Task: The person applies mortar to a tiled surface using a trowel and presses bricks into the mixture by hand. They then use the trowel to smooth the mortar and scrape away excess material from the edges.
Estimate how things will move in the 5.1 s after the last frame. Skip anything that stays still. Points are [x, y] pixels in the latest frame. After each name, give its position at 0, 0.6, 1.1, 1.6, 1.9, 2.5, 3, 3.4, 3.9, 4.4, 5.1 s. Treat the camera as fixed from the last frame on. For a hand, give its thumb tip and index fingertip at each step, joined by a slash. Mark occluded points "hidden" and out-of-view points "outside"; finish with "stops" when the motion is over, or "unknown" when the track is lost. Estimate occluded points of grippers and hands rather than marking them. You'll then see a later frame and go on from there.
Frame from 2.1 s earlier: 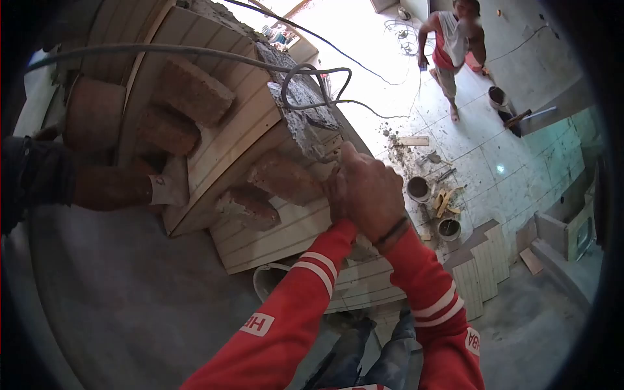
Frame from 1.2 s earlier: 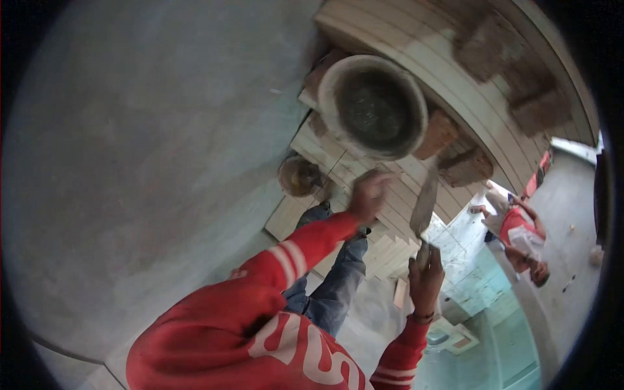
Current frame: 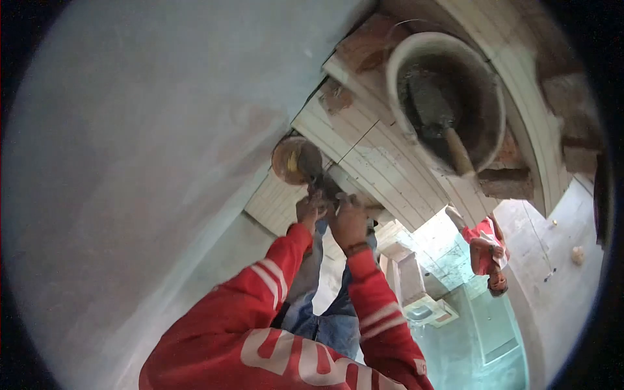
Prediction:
rectangular metal finishing trowel: [330, 189] [435, 281] [548, 261] [568, 189] [575, 185] [584, 180] [592, 184] [597, 184] [596, 183] [588, 162] [592, 171]
left hand: [317, 190]/[320, 193] [475, 228]/[473, 212] [560, 199]/[569, 195] [556, 190]/[564, 182] [556, 189]/[563, 178] [554, 187]/[560, 176] [554, 184]/[562, 175] [554, 186]/[564, 177] [548, 179]/[558, 168] [558, 185]/[565, 177] [553, 184]/[562, 174]
right hand: [333, 204]/[340, 197] [409, 277]/[414, 271] [532, 257]/[527, 250] [560, 182]/[555, 176] [567, 178]/[563, 172] [578, 173]/[574, 166] [585, 178]/[581, 171] [591, 176]/[587, 169] [588, 176]/[584, 168] [582, 155]/[578, 150] [586, 165]/[582, 158]

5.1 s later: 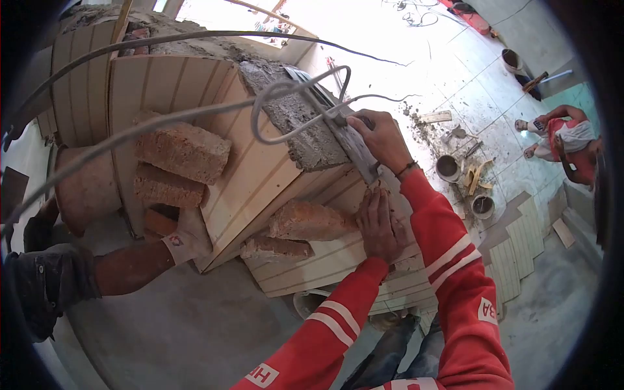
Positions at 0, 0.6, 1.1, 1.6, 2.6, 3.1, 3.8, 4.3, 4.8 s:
rectangular metal finishing trowel: [336, 125] [329, 117] [333, 117] [285, 71] [307, 81] [313, 87] [353, 160] [321, 136] [293, 107]
right hand: [348, 117]/[349, 114] [345, 114]/[347, 114] [347, 114]/[348, 112] [306, 77]/[306, 73] [323, 83]/[324, 83] [328, 88]/[329, 85] [369, 154]/[369, 155] [329, 121]/[344, 120] [301, 94]/[310, 97]

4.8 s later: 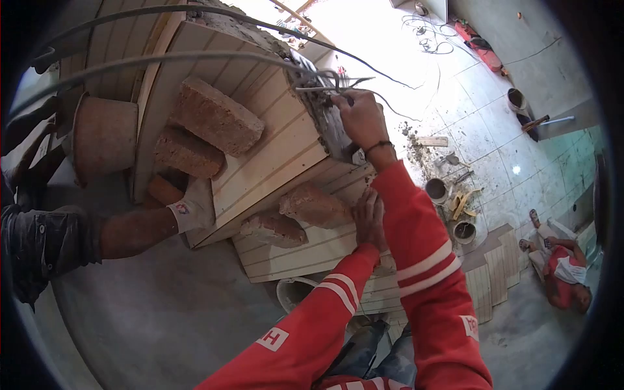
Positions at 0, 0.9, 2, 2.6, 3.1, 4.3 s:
rectangular metal finishing trowel: [326, 105] [422, 202] [289, 318] [312, 310] [379, 339] [376, 257]
left hand: [385, 213]/[376, 190] [386, 217]/[382, 191] [306, 365]/[306, 362] [317, 370]/[318, 365] [336, 301]/[335, 290] [380, 244]/[365, 223]
right hand: [335, 97]/[339, 101] [436, 208]/[435, 207] [301, 335]/[303, 334] [322, 324]/[319, 318] [383, 352]/[388, 346] [387, 283]/[393, 272]

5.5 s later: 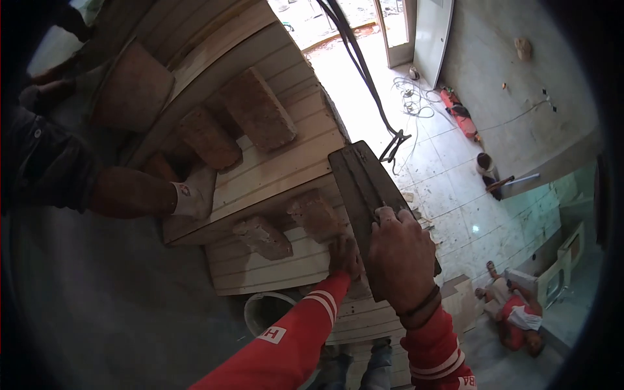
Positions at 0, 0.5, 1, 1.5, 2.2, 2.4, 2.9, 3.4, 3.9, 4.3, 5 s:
rectangular metal finishing trowel: [378, 214] [357, 150] [361, 166] [353, 145] [351, 143] [345, 129] [343, 129] [358, 156] [365, 173] [351, 144] [386, 240]
left hand: [357, 254]/[354, 239] [357, 254]/[356, 237] [357, 255]/[354, 239] [358, 253]/[357, 237] [358, 252]/[357, 235] [358, 253]/[358, 236] [358, 254]/[356, 237] [357, 254]/[356, 237] [358, 253]/[356, 237] [359, 253]/[357, 237] [327, 201]/[328, 181]
right hand: [379, 228]/[384, 222] [371, 156]/[374, 154] [381, 174]/[374, 178] [366, 139]/[362, 144] [364, 136]/[360, 142] [353, 111]/[354, 118] [356, 123]/[355, 123] [372, 153]/[368, 153] [377, 169]/[370, 171] [362, 136]/[360, 141] [401, 240]/[393, 240]

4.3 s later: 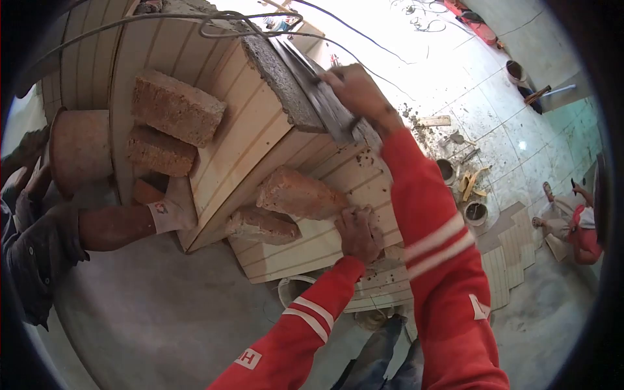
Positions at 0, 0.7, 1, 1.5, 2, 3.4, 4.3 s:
rectangular metal finishing trowel: [312, 88] [394, 219] [357, 165] [309, 107] [313, 92] [328, 79] [339, 98]
left hand: [373, 227]/[367, 206] [261, 202]/[249, 174] [284, 167]/[251, 106] [279, 154]/[246, 97] [279, 157]/[251, 97] [286, 154]/[255, 97] [287, 154]/[255, 101]
right hand: [321, 71]/[326, 78] [416, 219]/[407, 215] [373, 161]/[366, 159] [330, 103]/[332, 106] [326, 82]/[328, 88] [331, 68]/[333, 74] [353, 92]/[353, 94]

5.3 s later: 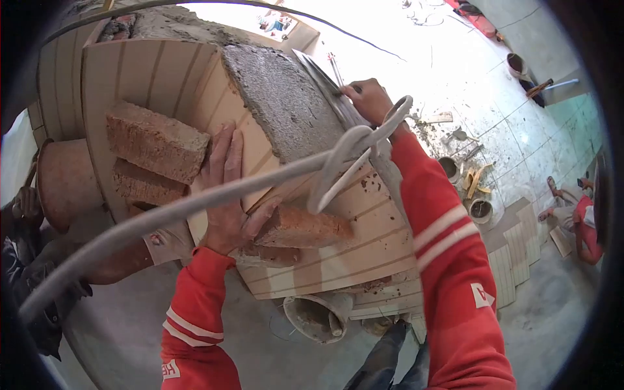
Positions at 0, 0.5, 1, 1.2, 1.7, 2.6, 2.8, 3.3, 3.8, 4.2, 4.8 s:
rectangular metal finishing trowel: [333, 95] [301, 69] [321, 87] [339, 105] [329, 87] [351, 119] [343, 106] [288, 86] [257, 110] [245, 88] [236, 55]
right hand: [342, 87]/[342, 91] [308, 59]/[310, 67] [332, 78]/[332, 85] [347, 96]/[348, 100] [336, 78]/[338, 83] [372, 124]/[374, 133] [360, 96]/[365, 110] [318, 74]/[321, 84] [308, 82]/[312, 94] [293, 78]/[300, 79] [270, 40]/[276, 44]

